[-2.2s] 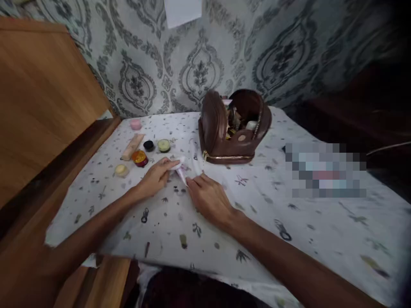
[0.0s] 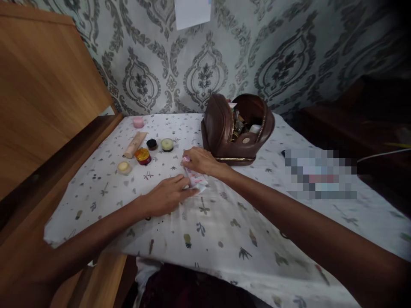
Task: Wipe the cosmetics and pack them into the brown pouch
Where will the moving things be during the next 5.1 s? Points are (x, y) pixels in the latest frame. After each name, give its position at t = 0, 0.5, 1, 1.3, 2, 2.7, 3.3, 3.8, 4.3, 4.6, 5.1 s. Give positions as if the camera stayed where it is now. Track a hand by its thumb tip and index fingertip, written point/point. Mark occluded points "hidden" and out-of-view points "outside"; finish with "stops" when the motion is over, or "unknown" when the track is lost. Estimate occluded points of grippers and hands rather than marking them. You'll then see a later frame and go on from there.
pink and white cream tube: (195, 175) (201, 184) (202, 188) (192, 174) (199, 184) (191, 187) (199, 192) (284, 154) (291, 93) (280, 96) (292, 92)
white wipe: (191, 183) (178, 168) (175, 176) (167, 163) (184, 176) (169, 178) (172, 197) (225, 167) (245, 158) hidden hidden
left hand: (180, 194)/(199, 193) (169, 171)/(182, 165) (169, 178)/(181, 171) (162, 169)/(170, 154) (177, 182)/(189, 172) (165, 178)/(178, 172) (188, 194)/(189, 188) (240, 149)/(239, 142) (237, 163)/(257, 142) (226, 164)/(251, 141) (215, 156)/(239, 144)
right hand: (183, 163)/(183, 160) (191, 166)/(194, 173) (193, 170)/(200, 177) (200, 166)/(204, 165) (205, 191)/(207, 185) (203, 197)/(198, 189) (212, 201)/(204, 194) (310, 148)/(309, 143) (296, 95)/(309, 75) (281, 99)/(288, 85) (299, 72)/(294, 85)

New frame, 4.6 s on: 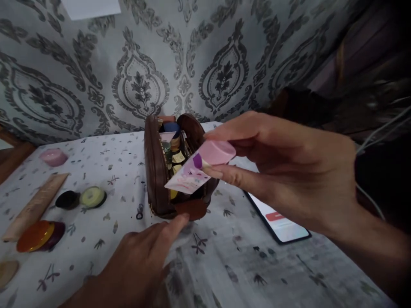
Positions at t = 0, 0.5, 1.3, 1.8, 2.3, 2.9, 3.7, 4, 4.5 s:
pink and white cream tube: (199, 167) (219, 148) (196, 162) (263, 108) (263, 124) (264, 149) (190, 118) (188, 123) (205, 116)
white wipe: hidden hidden (173, 229) (172, 223) (171, 217) (169, 229) hidden hidden (160, 238)
left hand: (159, 247)/(185, 211) (143, 231)/(175, 203) (143, 230)/(177, 198) (142, 227)/(176, 199) (144, 227)/(173, 201) (161, 232)/(180, 201) (154, 236)/(179, 203) (155, 238)/(180, 204) (162, 232)/(176, 199)
right hand: (204, 167)/(206, 150) (221, 120)/(223, 130) (190, 153)/(201, 153) (296, 84)/(299, 77) unknown

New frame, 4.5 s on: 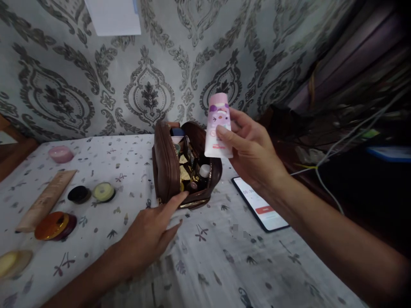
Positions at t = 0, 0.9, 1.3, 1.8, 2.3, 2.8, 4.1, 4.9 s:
pink and white cream tube: (218, 126) (188, 132) (188, 133) (188, 134) (196, 137) stops
white wipe: (175, 223) (169, 238) (171, 235) (171, 234) (172, 232) (169, 229) (46, 235) (109, 258)
red jar with gold lid: (55, 226) (55, 226) (55, 226) (55, 226) (55, 226) (55, 226) (63, 221) (131, 237)
left hand: (175, 219)/(187, 192) (179, 223)/(188, 194) (179, 224)/(187, 193) (179, 225)/(187, 192) (177, 225)/(186, 193) (173, 223)/(182, 194) (46, 223)/(51, 213) (123, 252)/(120, 236)
right hand: (213, 123)/(217, 110) (193, 133)/(188, 124) (191, 137)/(188, 134) (190, 141)/(189, 136) (199, 127)/(196, 130) (233, 192)/(221, 185) (127, 255)/(111, 261) (106, 289)/(111, 248)

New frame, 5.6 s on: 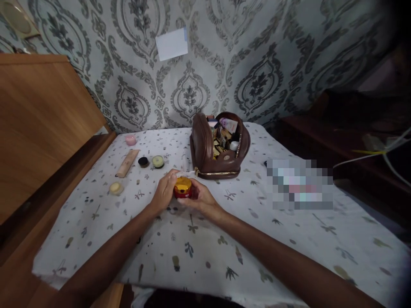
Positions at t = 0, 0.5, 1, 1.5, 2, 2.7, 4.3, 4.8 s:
white wipe: (175, 175) (184, 168) (192, 181) (181, 176) (181, 176) (183, 180) hidden (182, 204)
red jar with gold lid: (184, 187) (188, 183) (195, 191) (186, 184) (185, 185) (189, 184) (189, 176) (193, 191)
left hand: (175, 172)/(183, 178) (180, 183)/(189, 171) (189, 192)/(197, 185) (190, 189)/(187, 169) (193, 197)/(185, 171) (189, 189)/(188, 176) unknown
right hand: (177, 201)/(179, 182) (193, 178)/(180, 190) (181, 198)/(184, 190) (183, 196)/(186, 180) (188, 184)/(184, 185) (192, 184)/(192, 178) (193, 186)/(190, 164) (186, 202)/(187, 177)

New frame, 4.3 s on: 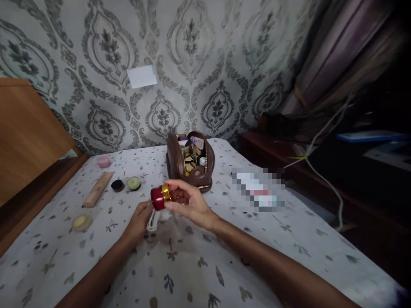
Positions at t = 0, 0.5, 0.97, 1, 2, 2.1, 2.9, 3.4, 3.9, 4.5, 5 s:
white wipe: hidden (155, 229) (158, 233) (157, 233) (154, 219) (154, 217) (180, 215) (159, 216) (150, 226) (176, 150) (185, 143)
red jar with gold lid: (161, 196) (167, 211) (167, 219) (167, 219) (164, 220) (166, 214) (180, 217) (169, 215) (169, 215) (171, 213) (185, 197)
right hand: (163, 207)/(161, 184) (160, 225)/(160, 197) (160, 239)/(160, 203) (160, 239)/(160, 203) (160, 236)/(161, 208) (164, 228)/(165, 205) (171, 224)/(171, 209) (168, 227)/(167, 202) (167, 228)/(166, 208) (168, 226)/(169, 205) (182, 208)/(185, 187)

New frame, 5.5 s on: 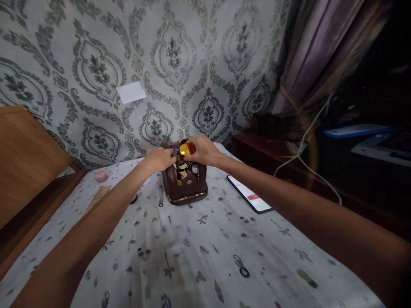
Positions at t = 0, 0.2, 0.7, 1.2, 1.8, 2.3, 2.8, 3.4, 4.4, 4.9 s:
white wipe: hidden hidden hidden hidden hidden (167, 163) (98, 176) (102, 177) (117, 237) (117, 237)
red jar with gold lid: (187, 150) (183, 152) (180, 157) stops
small pink jar: (101, 176) (101, 176) (101, 176) (101, 176) (101, 176) (101, 176) (97, 175) (101, 172) (133, 212) (133, 212)
left hand: (175, 157)/(171, 154) (174, 157)/(170, 156) (174, 157)/(171, 155) (175, 157)/(171, 155) (175, 156)/(171, 154) (168, 159)/(164, 150) (102, 174)/(100, 173) (108, 174)/(103, 168) outside/(191, 307) outside
right hand: (185, 157)/(187, 149) (183, 161)/(185, 154) (183, 164)/(182, 158) (188, 162)/(188, 163) (192, 165)/(190, 168) (189, 162)/(183, 166) (134, 243)/(129, 253) (142, 238)/(138, 250) (156, 202)/(147, 201) (159, 204)/(152, 204)

